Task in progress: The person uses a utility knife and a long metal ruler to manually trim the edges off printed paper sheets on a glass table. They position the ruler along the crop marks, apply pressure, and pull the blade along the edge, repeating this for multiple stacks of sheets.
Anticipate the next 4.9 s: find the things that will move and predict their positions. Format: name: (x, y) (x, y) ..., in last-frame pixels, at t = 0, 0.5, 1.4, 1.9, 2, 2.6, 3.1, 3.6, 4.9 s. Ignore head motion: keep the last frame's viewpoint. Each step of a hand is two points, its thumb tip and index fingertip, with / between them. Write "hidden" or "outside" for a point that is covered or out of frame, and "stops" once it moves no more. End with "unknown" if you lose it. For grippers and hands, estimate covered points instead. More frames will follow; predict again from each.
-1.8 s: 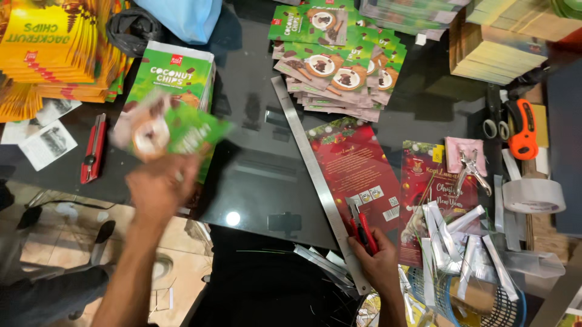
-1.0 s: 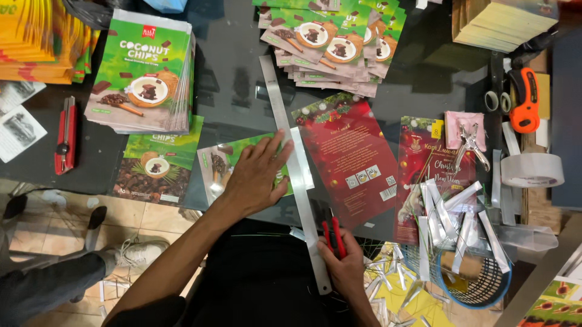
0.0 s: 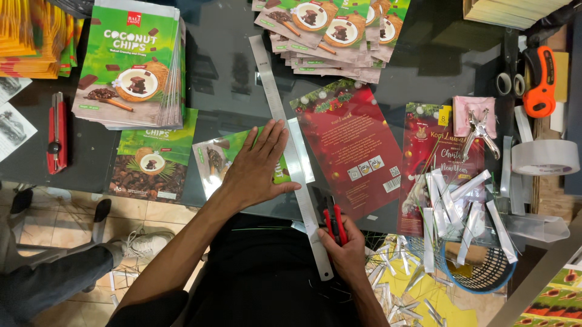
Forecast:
red utility knife: (335, 222) (334, 220) (349, 233) (357, 240) (336, 231) (329, 226) (331, 221) (331, 221) hidden
left hand: (301, 188)/(287, 129) (301, 188)/(287, 129) (298, 185)/(288, 125) (284, 226)/(322, 232) (250, 192)/(297, 178) (272, 139)/(272, 111) (294, 170)/(281, 114) (296, 176)/(279, 112) (296, 174)/(282, 112)
right hand: (320, 231)/(325, 223) (324, 230)/(328, 218) (319, 230)/(317, 195) (340, 248)/(350, 235) (324, 241)/(327, 233) (318, 237)/(322, 227) (318, 231)/(322, 221) (318, 231)/(322, 225) (336, 268)/(334, 237)

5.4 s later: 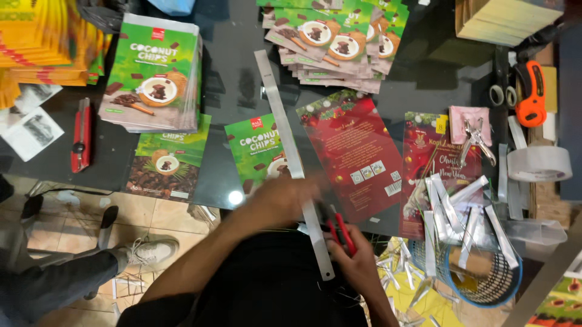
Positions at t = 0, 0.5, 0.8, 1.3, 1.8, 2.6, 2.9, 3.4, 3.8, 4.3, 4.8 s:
long metal ruler: (294, 165) (321, 163) (313, 168) (300, 174) (298, 168) (297, 165) (298, 165) (298, 165) (297, 164) (299, 167) (313, 161)
red utility knife: (340, 231) (375, 204) (363, 208) (339, 229) (340, 222) (341, 222) (342, 212) (294, 124) (332, 173) (377, 230) (356, 206)
green coconut chips pouch: (261, 160) (268, 208) (252, 166) (264, 162) (263, 157) (263, 153) (262, 154) (263, 154) (263, 154) (264, 157) (265, 209)
left hand: (316, 192)/(321, 192) (286, 245)/(298, 237) (223, 160)/(211, 132) (285, 152)/(289, 122) (298, 161)/(287, 122) (303, 177)/(286, 119) (303, 177)/(287, 119) (302, 179)/(287, 121) (300, 173)/(288, 121) (331, 279)/(350, 280) (299, 245)/(284, 220)
right hand: (329, 243)/(332, 228) (358, 221)/(364, 211) (349, 226)/(356, 212) (328, 238)/(334, 224) (327, 232)/(334, 220) (327, 232)/(334, 219) (337, 223)/(341, 211) (294, 137)/(287, 112) (327, 233)/(325, 201) (363, 242)/(369, 233) (347, 219)/(350, 205)

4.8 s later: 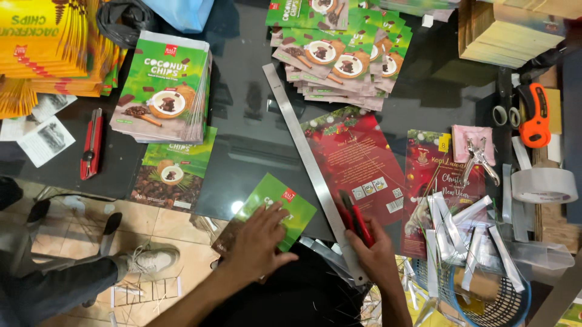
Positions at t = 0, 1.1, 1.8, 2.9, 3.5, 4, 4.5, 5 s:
long metal ruler: (315, 174) (314, 174) (314, 175) (316, 178) (314, 175) (342, 187) (316, 190) (315, 185)
red utility knife: (356, 221) (354, 219) (354, 220) (353, 220) (354, 220) (391, 231) (354, 257) (359, 249)
green coconut chips pouch: (266, 221) (320, 43) (320, 43) (321, 44) (309, 47) (279, 194) (274, 185) (277, 178)
green coconut chips pouch: (161, 84) (157, 90) (157, 89) (247, 175) stops
left hand: (298, 258)/(285, 233) (154, 152)/(172, 121) (174, 147)/(174, 129) (294, 88)/(302, 51) (292, 62)/(292, 58) (327, 237)/(317, 208) (309, 203)/(316, 162) (328, 205)/(311, 154)
right hand: (347, 234)/(350, 220) (345, 232)/(349, 219) (344, 233)/(349, 217) (344, 233)/(349, 219) (343, 234)/(347, 221) (375, 249)/(382, 235) (342, 264)/(351, 250) (348, 259)/(355, 247)

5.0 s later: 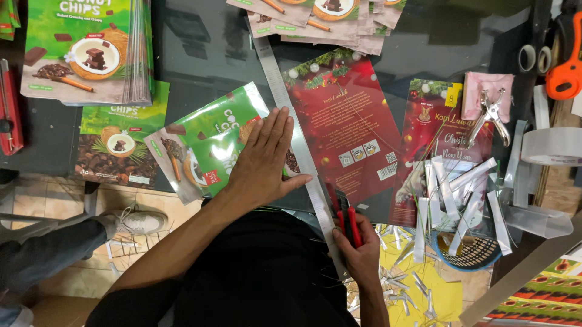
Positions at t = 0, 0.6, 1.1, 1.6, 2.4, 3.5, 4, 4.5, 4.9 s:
long metal ruler: (300, 150) (298, 149) (301, 150) (306, 149) (301, 154) (318, 159) (317, 156) (288, 157) (291, 154)
red utility knife: (347, 221) (347, 221) (338, 160) (375, 190) (438, 239) (368, 203) (366, 201) (334, 220) (333, 216)
green coconut chips pouch: (247, 154) (249, 153) (246, 156) (252, 158) (247, 166) (217, 175) outside stops
green coconut chips pouch: (211, 142) (211, 142) (211, 142) (211, 142) (211, 142) (211, 142) (211, 142) (233, 136) (232, 135)
left hand: (313, 179)/(292, 119) (313, 179)/(292, 118) (317, 181)/(294, 119) (306, 151)/(300, 118) (365, 217)/(369, 208) (189, 189)/(239, 185) (234, 92)/(241, 57) (276, 152)/(274, 104) (292, 156)/(276, 98)
right hand: (335, 232)/(343, 217) (335, 232)/(343, 219) (337, 178)/(344, 143) (314, 157)/(306, 120) (415, 239)/(427, 237) (355, 215)/(358, 203) (351, 216)/(357, 208) (316, 229)/(327, 212) (316, 227)/(327, 208)

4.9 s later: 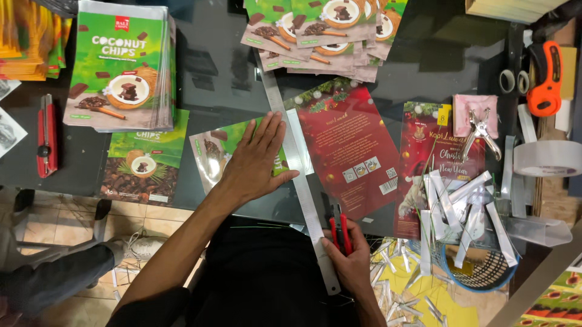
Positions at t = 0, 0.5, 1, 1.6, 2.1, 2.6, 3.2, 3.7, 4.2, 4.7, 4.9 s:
long metal ruler: (298, 173) (295, 165) (296, 172) (299, 168) (295, 173) (287, 177) (282, 170) (282, 167) (278, 166) (284, 165) (284, 166)
red utility knife: (340, 231) (341, 230) (321, 163) (329, 202) (335, 231) (326, 232) (320, 227) (322, 225) (312, 166) (351, 202) (366, 216)
green coconut chips pouch: (246, 155) (245, 153) (247, 154) (248, 155) (240, 160) (238, 159) (237, 155) (235, 154) (232, 154) (240, 151) (239, 153)
left hand: (299, 173)/(285, 122) (299, 173)/(286, 121) (303, 176)/(288, 125) (301, 169)/(290, 127) (259, 182)/(284, 167) (264, 142)/(256, 119) (279, 163)/(267, 112) (283, 174)/(266, 108) (284, 174)/(264, 111) (281, 164)/(272, 111) (283, 171)/(270, 107)
right hand: (324, 241)/(334, 223) (325, 241)/(336, 222) (316, 176)/(323, 139) (315, 197)/(311, 163) (325, 243)/(329, 223) (313, 245)/(322, 221) (308, 236)/(315, 216) (309, 235)/(317, 217) (307, 178)/(315, 143) (275, 153)/(280, 111) (305, 216)/(303, 178)

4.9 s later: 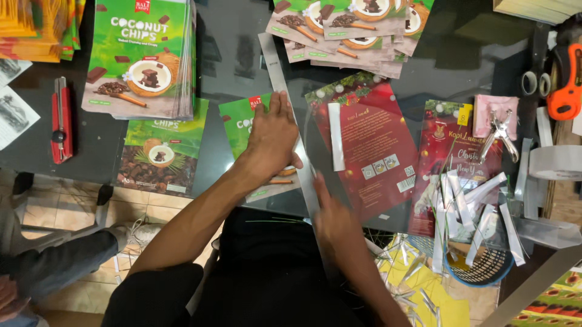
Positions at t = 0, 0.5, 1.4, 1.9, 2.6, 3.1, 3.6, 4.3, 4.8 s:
long metal ruler: (300, 162) (302, 167) (321, 169) (305, 177) (305, 167) stops
red utility knife: (383, 215) (415, 248) (368, 210) (346, 230) (348, 225) (348, 225) (353, 220) (367, 235) (377, 246)
green coconut chips pouch: (259, 147) (263, 150) (247, 197) (265, 168) (265, 155) stops
left hand: (298, 166)/(288, 101) (359, 296)/(369, 284) (215, 180)/(208, 170) (284, 155)/(288, 123) (309, 169)/(296, 114) (311, 172)/(294, 112) (312, 176)/(294, 112) (304, 181)/(296, 113) (312, 182)/(294, 114)
right hand: (320, 212)/(319, 174) (397, 254)/(408, 244) (351, 227)/(360, 206) (329, 239)/(340, 219) (333, 233)/(341, 217) (332, 234)/(342, 216) (344, 230)/(347, 206) (312, 158)/(307, 120) (369, 257)/(378, 232)

